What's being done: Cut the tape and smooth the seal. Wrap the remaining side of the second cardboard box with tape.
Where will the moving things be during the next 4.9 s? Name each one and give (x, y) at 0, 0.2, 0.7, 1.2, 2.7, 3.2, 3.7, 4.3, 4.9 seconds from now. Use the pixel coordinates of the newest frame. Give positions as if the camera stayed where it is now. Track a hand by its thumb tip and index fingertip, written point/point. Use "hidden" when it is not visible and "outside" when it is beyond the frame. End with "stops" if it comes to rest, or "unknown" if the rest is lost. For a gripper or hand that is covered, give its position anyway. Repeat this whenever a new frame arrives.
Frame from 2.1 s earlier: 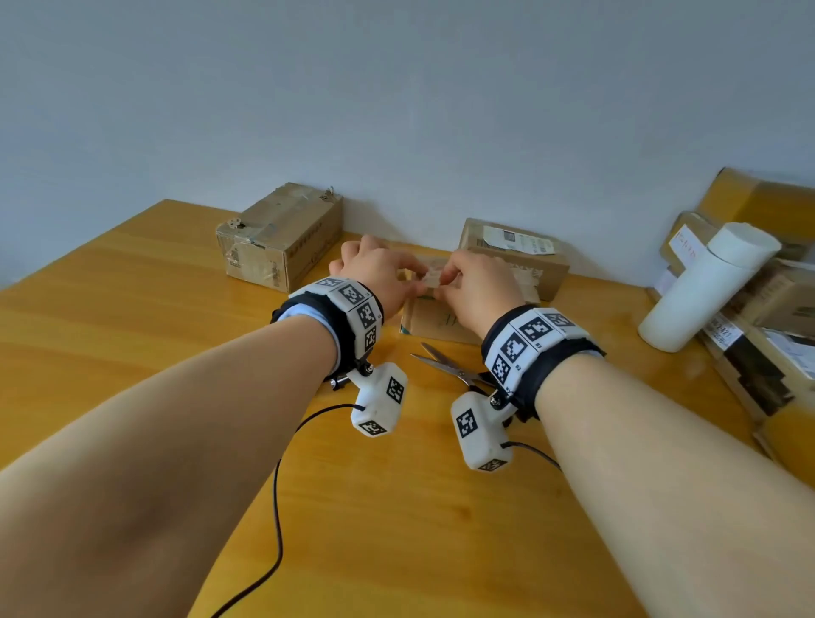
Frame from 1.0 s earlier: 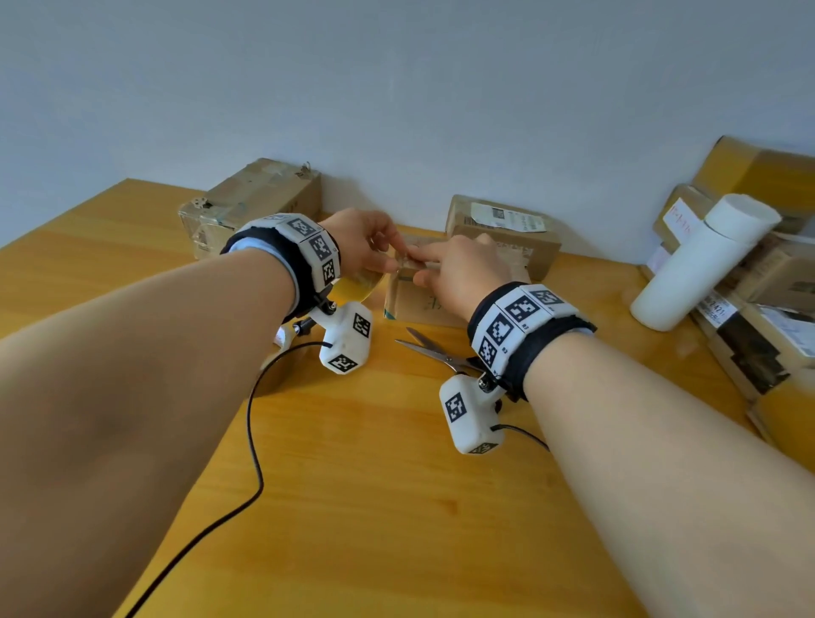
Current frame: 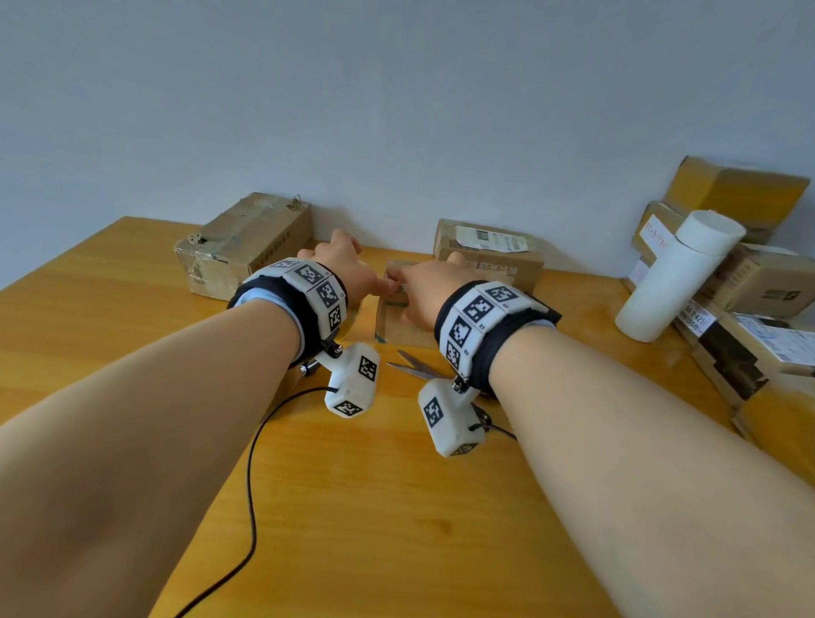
small cardboard box with red-printed tape: (401, 312) (422, 309) (435, 337) (463, 346) (474, 338) (487, 340) (477, 328) (449, 322) (441, 324)
roll of tan packing tape: (353, 313) (360, 313) (363, 288) (442, 281) (555, 332) (521, 296) (503, 267) (514, 294) (501, 302)
left hand: (399, 279)/(355, 248) (389, 276)/(389, 263) (377, 221)/(363, 199) (442, 206)/(420, 146) (453, 303)/(470, 294) (482, 236)/(479, 234) (437, 226)/(428, 230) (400, 242)/(387, 242) (401, 246)/(367, 259)
right hand: (422, 301)/(400, 293) (416, 298)/(416, 257) (418, 309)/(445, 280) (427, 256)/(439, 221) (536, 287)/(557, 279) (484, 233)/(497, 253) (494, 274)/(506, 262) (457, 241)/(485, 258) (447, 253)/(474, 259)

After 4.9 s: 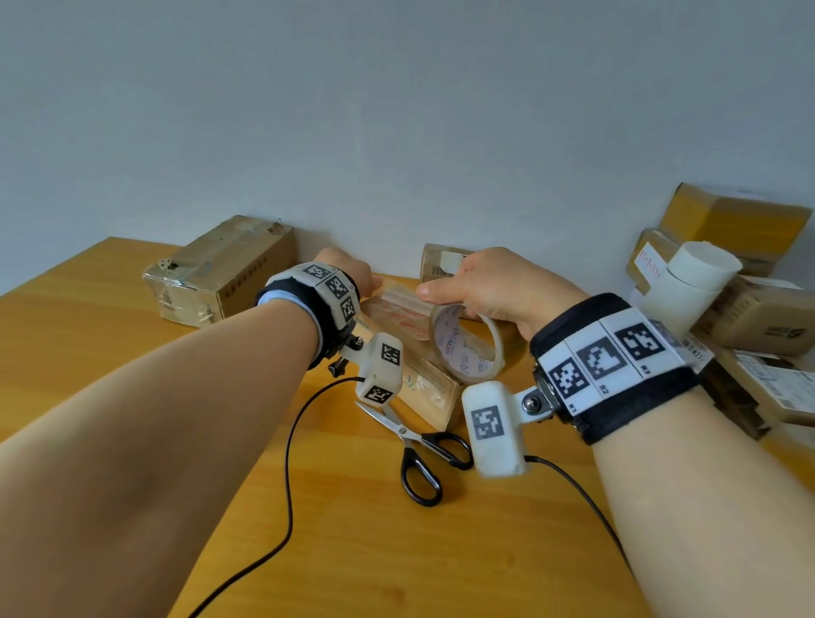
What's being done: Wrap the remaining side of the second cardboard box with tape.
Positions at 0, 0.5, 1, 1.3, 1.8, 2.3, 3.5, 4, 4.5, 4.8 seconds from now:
small cardboard box with red-printed tape: (413, 359) (416, 358) (415, 358) (407, 356) (407, 360) (403, 357) (427, 355) (420, 342) (428, 341) (430, 343)
roll of tan packing tape: (474, 339) (472, 341) (471, 341) (468, 339) (467, 340) (467, 339) (453, 312) (485, 355) (501, 410) (502, 421)
left hand: (377, 274)/(343, 286) (372, 287)/(354, 300) (356, 298)/(346, 309) (382, 269)/(387, 264) (384, 288)/(398, 286) (373, 293)/(378, 265) (414, 320)/(432, 291) (407, 312)/(422, 289) (403, 313)/(413, 295) (426, 315)/(416, 299)
right hand: (414, 287)/(447, 292) (412, 285)/(446, 289) (414, 287)/(447, 289) (408, 290)/(446, 297) (411, 288)/(450, 294) (415, 275)/(447, 296) (454, 261)/(447, 285) (475, 294)/(472, 307) (482, 348)/(483, 369) (486, 361)/(486, 380)

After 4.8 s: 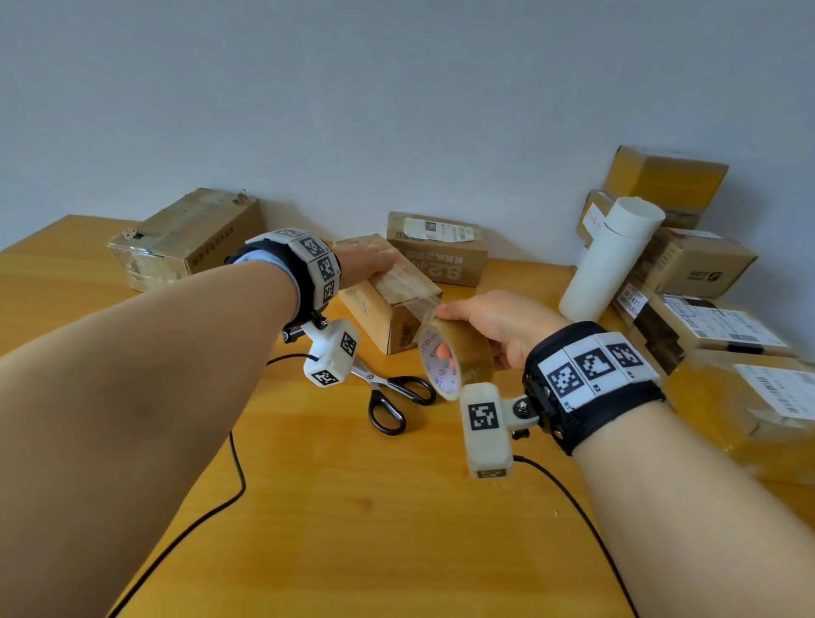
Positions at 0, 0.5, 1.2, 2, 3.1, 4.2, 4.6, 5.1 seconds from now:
small cardboard box with red-printed tape: (388, 293) (390, 297) (401, 299) (415, 278) (431, 298) (434, 295) (425, 293) (422, 298)
roll of tan packing tape: (455, 358) (453, 366) (444, 373) (474, 232) (457, 199) (476, 210) (497, 247) (497, 288)
left hand: (387, 272)/(379, 260) (392, 283)/(383, 256) (416, 323)/(418, 267) (415, 221)/(440, 203) (416, 218)/(441, 208) (434, 278)/(428, 200) (422, 270)/(411, 184) (423, 265)/(427, 197)
right hand: (438, 306)/(440, 324) (438, 319)/(439, 346) (432, 327)/(433, 350) (482, 169)/(464, 198) (468, 178)/(449, 201) (485, 164)/(471, 182) (497, 190)/(479, 215) (509, 240)/(489, 265)

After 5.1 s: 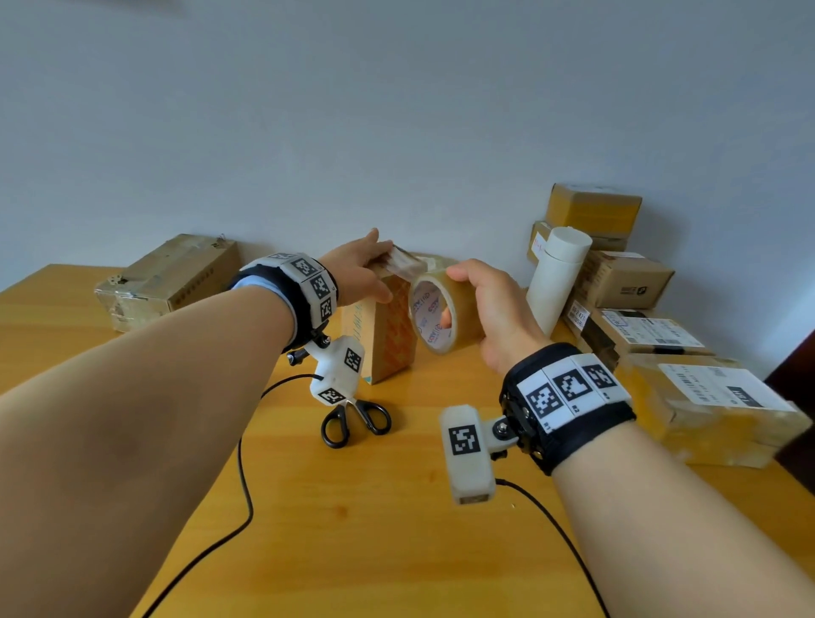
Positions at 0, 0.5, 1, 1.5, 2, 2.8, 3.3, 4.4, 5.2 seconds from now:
small cardboard box with red-printed tape: (382, 321) (386, 326) (386, 323) (393, 318) (382, 294) (390, 351) (391, 352) (387, 345) (392, 353)
roll of tan packing tape: (444, 310) (438, 338) (423, 364) (411, 366) (399, 346) (385, 292) (393, 295) (440, 349) (451, 403)
left hand: (385, 293)/(386, 236) (397, 290)/(423, 249) (396, 283)/(423, 255) (423, 281)/(422, 260) (399, 258)/(402, 245) (355, 292)/(367, 258) (388, 345)/(378, 293) (386, 336)/(382, 288) (392, 336)/(401, 315)
right hand: (451, 269)/(436, 290) (448, 301)/(440, 319) (412, 315)/(410, 345) (406, 312)/(414, 344) (395, 294)/(399, 323) (389, 263)/(380, 288) (397, 271)/(387, 291) (426, 294)/(421, 315) (433, 359)/(434, 382)

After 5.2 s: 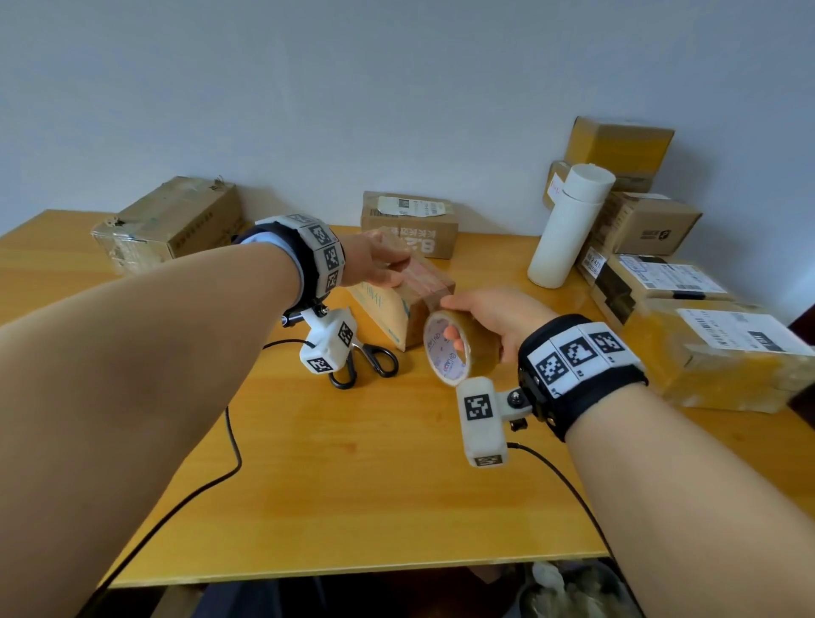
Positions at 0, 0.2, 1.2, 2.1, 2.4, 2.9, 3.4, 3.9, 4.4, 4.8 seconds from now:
small cardboard box with red-printed tape: (400, 296) (411, 293) (420, 277) (411, 273) (413, 274) (408, 274) (413, 265) (404, 219) (424, 220) (432, 231)
roll of tan packing tape: (460, 345) (456, 351) (457, 188) (439, 174) (461, 200) (465, 247) (431, 256) (412, 249) (383, 287) (401, 298)
left hand: (400, 277)/(409, 257) (404, 278)/(424, 265) (414, 223)/(423, 216) (428, 252)/(409, 199) (427, 245)/(409, 183) (424, 233)/(433, 194) (401, 211)/(440, 194) (381, 181)/(350, 189) (409, 263)/(402, 264) (421, 276)/(412, 279)
right hand: (442, 301)/(442, 325) (439, 309)/(438, 331) (471, 140)/(445, 153) (444, 138)/(429, 163) (467, 162)/(453, 182) (473, 214)/(460, 226) (437, 238)/(422, 244) (415, 240)/(411, 241) (396, 272)/(400, 281) (436, 252)/(431, 213)

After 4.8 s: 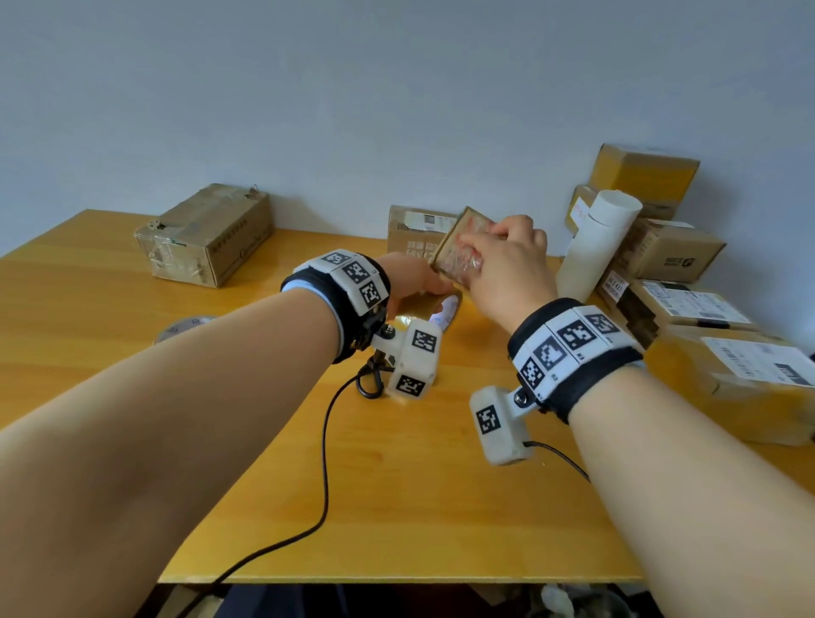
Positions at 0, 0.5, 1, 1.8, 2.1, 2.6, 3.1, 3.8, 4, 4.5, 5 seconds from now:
small cardboard box with red-printed tape: (466, 250) (500, 293) (506, 290) (502, 294) (501, 292) (508, 287) (508, 278) (505, 263) (497, 224) (460, 266) (453, 253)
roll of tan packing tape: (430, 312) (432, 335) (443, 342) (439, 347) (448, 346) (455, 360) (472, 357) (510, 317) (520, 276) (514, 273) (507, 255)
left hand: (452, 293)/(441, 294) (472, 326)/(446, 328) (477, 330)/(457, 342) (462, 336)/(454, 343) (473, 343)/(464, 350) (457, 300)/(448, 322) (431, 304)/(489, 265) (473, 275)/(494, 238) (463, 231)/(481, 226) (438, 227)/(439, 238) (459, 221)/(460, 211)
right hand: (468, 269)/(464, 232) (520, 306)/(508, 261) (507, 293)/(516, 289) (498, 304)/(502, 276) (498, 295)/(509, 265) (454, 323)/(452, 354) (475, 326)/(476, 332) (502, 282)/(495, 282) (511, 229)/(512, 231) (495, 215)/(499, 212) (500, 203)/(501, 207)

